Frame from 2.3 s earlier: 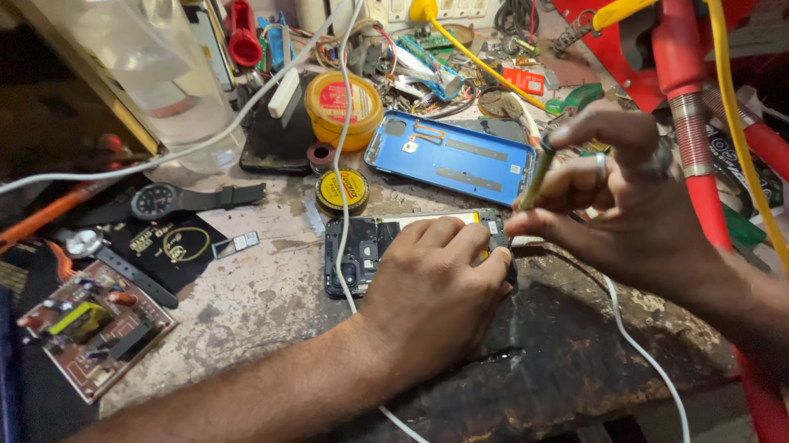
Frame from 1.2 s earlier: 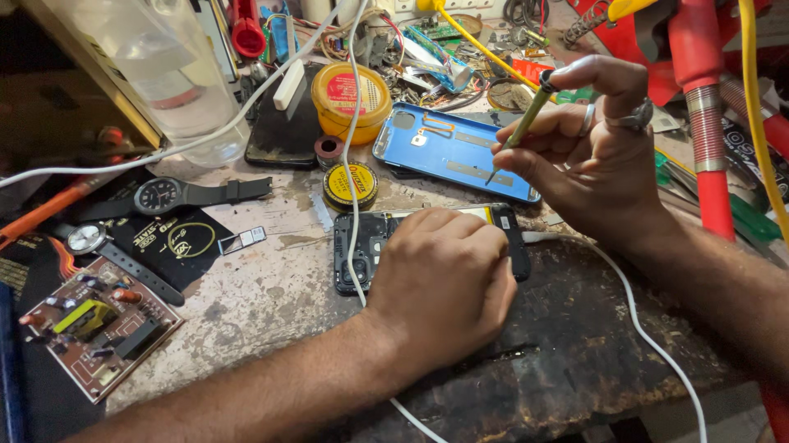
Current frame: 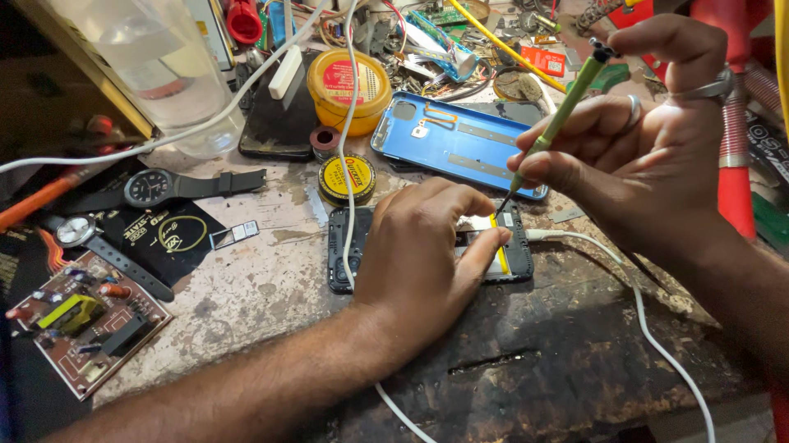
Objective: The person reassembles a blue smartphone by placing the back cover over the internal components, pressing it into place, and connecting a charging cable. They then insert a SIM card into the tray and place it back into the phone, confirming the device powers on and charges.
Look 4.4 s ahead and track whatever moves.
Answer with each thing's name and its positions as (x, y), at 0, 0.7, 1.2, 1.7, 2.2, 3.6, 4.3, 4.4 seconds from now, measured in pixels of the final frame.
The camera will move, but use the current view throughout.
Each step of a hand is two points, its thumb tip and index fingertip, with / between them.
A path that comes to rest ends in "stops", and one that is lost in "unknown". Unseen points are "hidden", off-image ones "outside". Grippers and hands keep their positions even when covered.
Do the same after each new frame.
green precision screwdriver: (554, 126) (564, 134) (539, 138) (544, 145) (542, 154) (519, 158) (532, 68) (516, 68)
left hand: (501, 236)/(482, 216) (515, 228)/(499, 220) (478, 244)/(486, 229) (526, 317)/(487, 224) (509, 294)/(484, 230) (512, 293)/(492, 228) (510, 287)/(475, 222) (512, 289)/(476, 226)
right hand: (530, 160)/(614, 48) (539, 179)/(581, 85) (527, 177)/(584, 86) (532, 171)/(588, 93) (517, 189)/(581, 101) (514, 197)/(545, 112) (508, 117)/(556, 19) (501, 107)/(554, 14)

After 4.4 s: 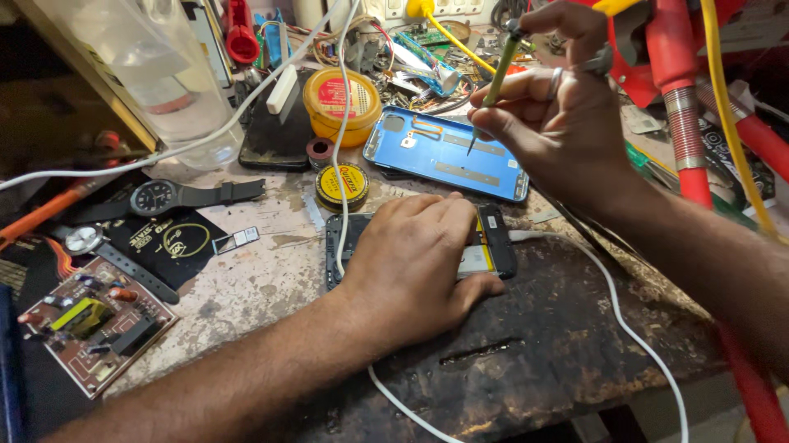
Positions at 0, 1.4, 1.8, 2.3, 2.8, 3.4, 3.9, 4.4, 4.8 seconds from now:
green precision screwdriver: (496, 84) (561, 147) (552, 154) (547, 161) (564, 153) (538, 201) (527, 210) (533, 229) (543, 225)
left hand: (499, 289)/(463, 229) (515, 284)/(478, 236) (506, 274)/(483, 241) (500, 261)/(489, 253) (505, 246)/(490, 244) (490, 296)/(476, 239) stops
right hand: (483, 119)/(527, 35) (544, 183)/(609, 70) (525, 197)/(595, 83) (525, 199)/(594, 94) (540, 192)/(607, 85) (539, 239)/(575, 138) (529, 246)/(562, 156) (542, 259)/(575, 190) (535, 253)/(589, 203)

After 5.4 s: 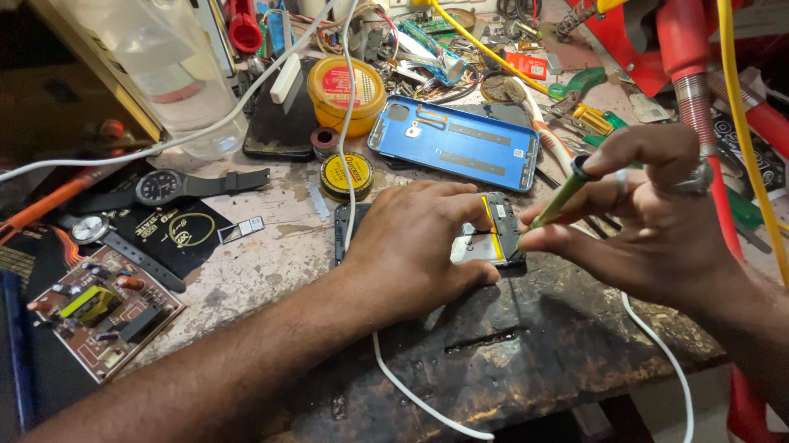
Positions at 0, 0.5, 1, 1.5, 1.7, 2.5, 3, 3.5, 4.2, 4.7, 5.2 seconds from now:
green precision screwdriver: (551, 207) (543, 216) (531, 187) (407, 122) (410, 137) (410, 155) (412, 163) (430, 168) (417, 171) (433, 182) (427, 190)
left hand: (494, 285)/(482, 234) (494, 282)/(481, 233) (494, 285)/(482, 207) (400, 315)/(361, 127) (382, 299)/(349, 143) (387, 299)/(356, 141) (384, 298)/(353, 138) (393, 297)/(353, 136) (384, 294)/(351, 135) stops
right hand: (540, 240)/(600, 154) (534, 253)/(584, 182) (529, 236)/(544, 148) (402, 155)/(430, 62) (406, 168)/(429, 90) (411, 183)/(424, 106) (406, 189)/(429, 113) (425, 199)/(450, 106) (410, 207)/(422, 114) (426, 223)/(455, 129) (426, 227)/(443, 139)

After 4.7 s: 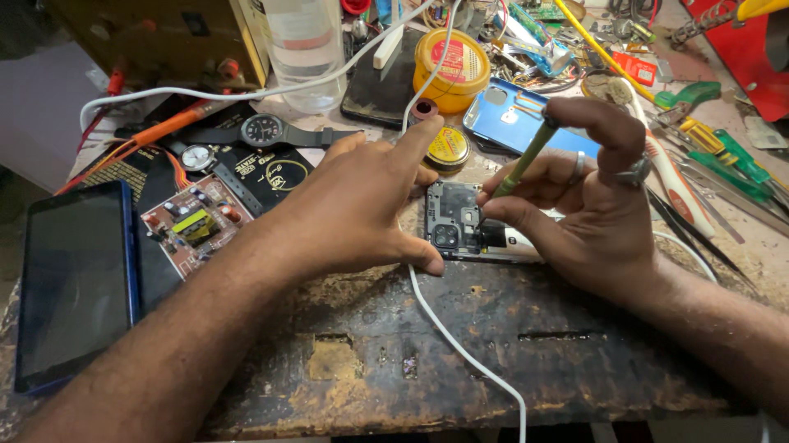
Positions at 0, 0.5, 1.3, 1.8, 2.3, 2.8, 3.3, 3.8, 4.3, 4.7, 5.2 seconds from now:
green precision screwdriver: (517, 172) (509, 179) (516, 189) (521, 192) (515, 208) (510, 198) (471, 189) (468, 195) (462, 196) (497, 176) (492, 174)
right hand: (496, 213)/(557, 120) (496, 217)/(542, 129) (502, 226)/(560, 145) (504, 234)/(567, 143) (504, 245)/(549, 155) (492, 240)/(534, 146) (464, 231)/(502, 134) (461, 239)/(502, 147) (454, 235)/(489, 145) (485, 207)/(532, 113) (480, 206)/(525, 120)

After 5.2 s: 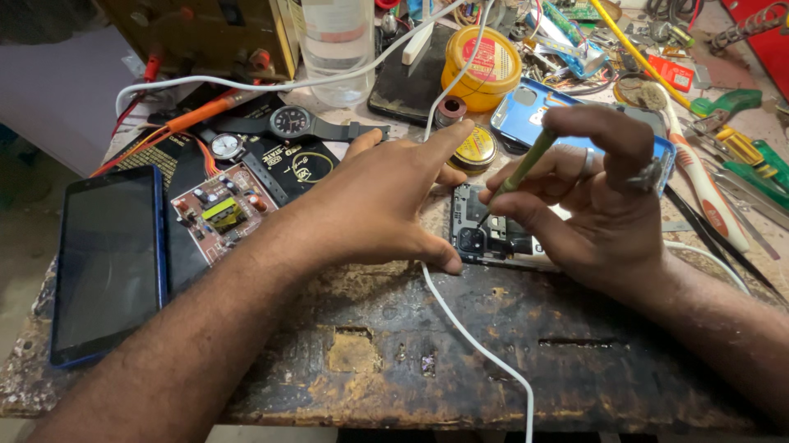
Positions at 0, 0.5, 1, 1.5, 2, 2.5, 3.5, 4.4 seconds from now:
green precision screwdriver: (517, 176) (505, 190) (504, 143) (498, 143) (500, 132) (490, 133) (662, 80) (674, 133)
left hand: (458, 275)/(475, 106) (454, 274)/(465, 113) (460, 273)/(457, 106) (460, 272)/(463, 100) (464, 274)/(458, 102) (463, 275)/(448, 92) (456, 271)/(476, 112) (436, 163)/(448, 135)
right hand: (502, 208)/(555, 122) (494, 223)/(545, 144) (487, 175)/(538, 81) (483, 175)/(533, 88) (486, 163)/(535, 83) (475, 170)/(515, 91) (649, 132)/outside (610, 147)/(628, 106)

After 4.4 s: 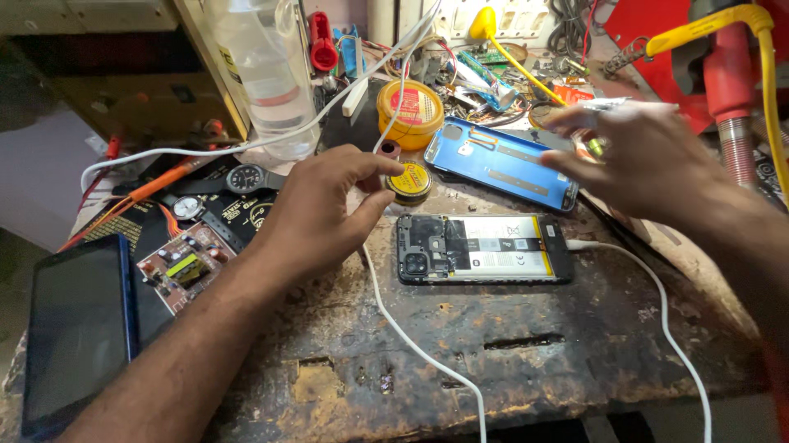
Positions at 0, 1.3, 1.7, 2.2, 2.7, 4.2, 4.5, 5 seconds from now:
green precision screwdriver: (594, 145) hidden hidden hidden (602, 168) stops
blue phone back cover: (502, 165) (491, 191) (490, 196) (498, 199) (509, 185) (499, 210) stops
left hand: (388, 197)/(395, 171) (446, 166)/(452, 130) (456, 175)/(456, 125) (463, 224)/(475, 135) (444, 202)/(491, 160) (447, 237)/(477, 197) (446, 231)/(471, 201) (441, 229)/(467, 201)
right hand: (542, 164)/(552, 127) (482, 183)/(484, 163) (482, 191)/(481, 161) (488, 197)/(488, 183) (499, 233)/(474, 226) (506, 267)/(469, 251) (501, 269)/(465, 253) (499, 266)/(473, 252)

